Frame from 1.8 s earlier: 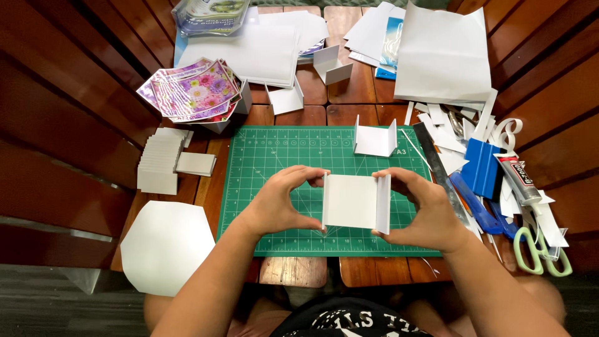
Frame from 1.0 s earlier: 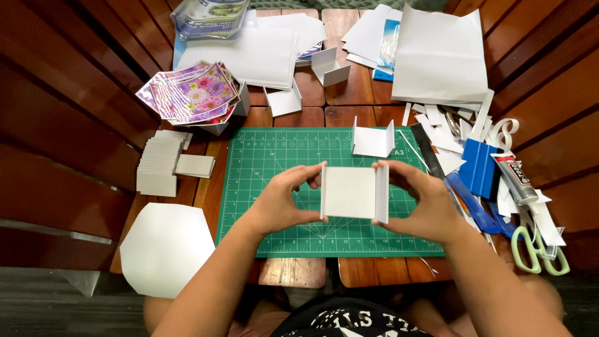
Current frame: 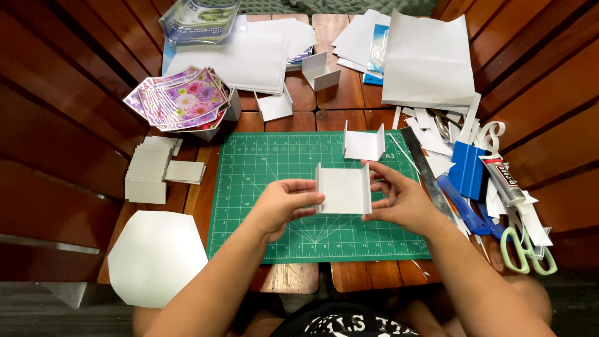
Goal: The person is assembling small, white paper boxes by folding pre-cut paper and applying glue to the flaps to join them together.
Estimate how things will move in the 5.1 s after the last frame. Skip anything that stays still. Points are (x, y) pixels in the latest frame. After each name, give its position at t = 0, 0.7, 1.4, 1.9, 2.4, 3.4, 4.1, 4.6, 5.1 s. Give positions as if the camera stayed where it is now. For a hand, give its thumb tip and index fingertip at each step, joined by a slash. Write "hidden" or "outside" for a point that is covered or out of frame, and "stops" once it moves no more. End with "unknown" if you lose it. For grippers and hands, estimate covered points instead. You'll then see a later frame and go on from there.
left hand: (325, 199)/(319, 188) (329, 214)/(318, 189) (329, 216)/(319, 187) (330, 218)/(321, 183) (327, 218)/(326, 179) (324, 212)/(326, 185) (322, 215)/(328, 187) stops
right hand: (363, 222)/(367, 166) (372, 213)/(370, 170) (369, 213)/(372, 186) (363, 219)/(373, 171) (360, 218)/(364, 183) (360, 214)/(361, 186) (360, 214)/(360, 186) (360, 221)/(363, 190) (361, 222)/(363, 189)

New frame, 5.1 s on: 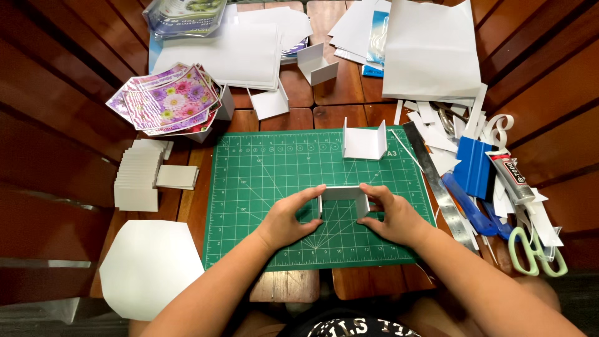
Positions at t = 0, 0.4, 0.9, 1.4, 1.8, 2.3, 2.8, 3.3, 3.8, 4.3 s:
left hand: (321, 221)/(326, 188) (321, 221)/(325, 186) (323, 228)/(316, 180) (320, 225)/(321, 194) (322, 224)/(322, 194) (323, 224)/(323, 193) (322, 223)/(323, 193) (322, 223)/(322, 192) (332, 219)/(321, 182) (332, 215)/(322, 187)
right hand: (362, 222)/(364, 188) (361, 221)/(364, 183) (360, 223)/(360, 188) (359, 222)/(358, 192) (359, 220)/(357, 192) (360, 221)/(357, 193) (358, 220)/(355, 194) (359, 220)/(356, 194) (370, 206)/(367, 175) (372, 207)/(368, 182)

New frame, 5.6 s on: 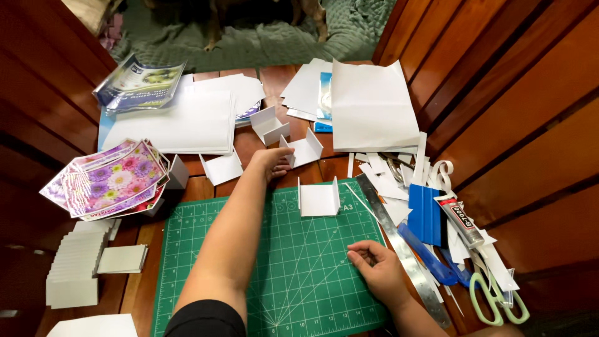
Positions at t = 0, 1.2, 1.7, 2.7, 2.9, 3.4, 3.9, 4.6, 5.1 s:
left hand: (294, 149)/(288, 157) (292, 142)/(286, 151) (297, 142)/(289, 149) (294, 138)/(287, 142) stops
right hand: (349, 256)/(348, 250) (329, 134)/(329, 131) (318, 135)/(318, 136) stops

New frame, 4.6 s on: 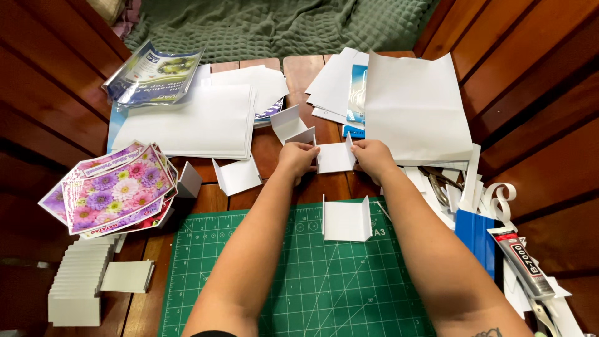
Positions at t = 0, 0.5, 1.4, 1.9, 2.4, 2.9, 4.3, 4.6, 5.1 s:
white U-shaped paper box piece: (346, 220) (346, 220) (345, 223) (344, 221) (344, 223) (333, 221) (300, 186) (299, 176) (295, 169)
left hand: (320, 147)/(314, 150) (320, 147)/(314, 152) (321, 207)/(317, 209) (326, 212)/(324, 211) (326, 214)/(324, 213) (320, 214)/(315, 213) (284, 207)/(282, 197) (283, 196)/(281, 190) (281, 189)/(277, 191)
right hand: (353, 147)/(351, 144) (351, 147)/(349, 147) (368, 216)/(372, 213) (361, 212)/(365, 206) (364, 213)/(362, 210) (352, 211)/(353, 206) (318, 204)/(322, 191) (318, 185)/(322, 182) (315, 182)/(320, 179)

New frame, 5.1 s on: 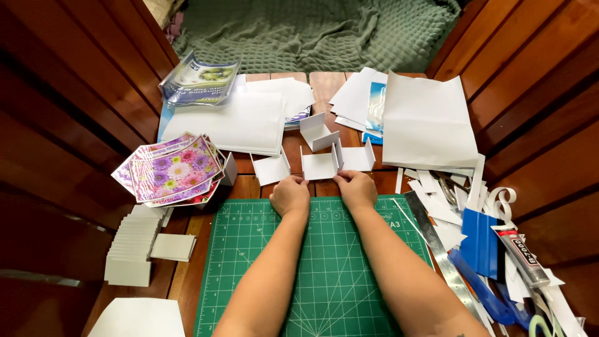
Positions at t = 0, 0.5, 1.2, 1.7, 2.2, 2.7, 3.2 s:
white hexagonal paper sheet: (139, 320) (139, 320) (139, 320) (151, 321) (147, 320) (158, 289) (140, 305)
left hand: (305, 182)/(302, 184) (290, 241)/(291, 234) (184, 322)/(184, 317) outside outside outside outside
right hand: (336, 178)/(340, 176) (367, 237)/(369, 234) (388, 310)/(385, 304) (389, 307)/(390, 300) (391, 311)/(390, 306) (390, 312)/(388, 308) (389, 313)/(388, 311)

